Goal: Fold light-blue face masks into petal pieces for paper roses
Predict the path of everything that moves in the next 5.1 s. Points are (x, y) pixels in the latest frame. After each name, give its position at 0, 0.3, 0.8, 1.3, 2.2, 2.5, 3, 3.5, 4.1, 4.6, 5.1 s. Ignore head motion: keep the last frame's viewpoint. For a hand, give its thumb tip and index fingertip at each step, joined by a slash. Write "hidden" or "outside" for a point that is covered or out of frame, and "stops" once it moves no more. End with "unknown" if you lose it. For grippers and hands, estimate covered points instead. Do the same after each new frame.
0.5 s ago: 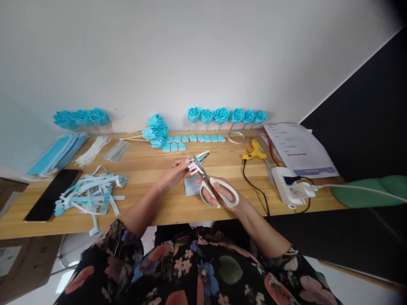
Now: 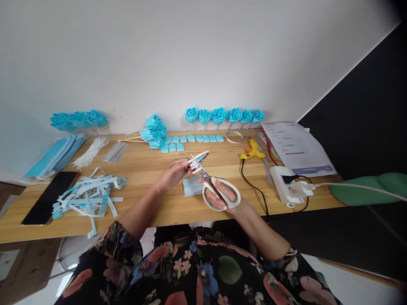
left hand: (188, 161)/(190, 172) (192, 162)/(194, 170) (191, 162)/(193, 168) (188, 156)/(192, 163) (188, 159)/(196, 165) (188, 158)/(191, 162) (187, 155)/(187, 164) (188, 157)/(192, 160) (189, 156)/(192, 168) (194, 166)/(190, 176) (194, 169)/(185, 178)
right hand: (214, 180)/(199, 184) (213, 180)/(200, 183) (203, 189)/(193, 183) (213, 201)/(197, 189) (215, 188)/(198, 188) (218, 194)/(201, 193) (217, 193)/(199, 191) (219, 194)/(201, 192) (216, 191)/(199, 191) (213, 186)/(196, 188) (214, 183)/(196, 186)

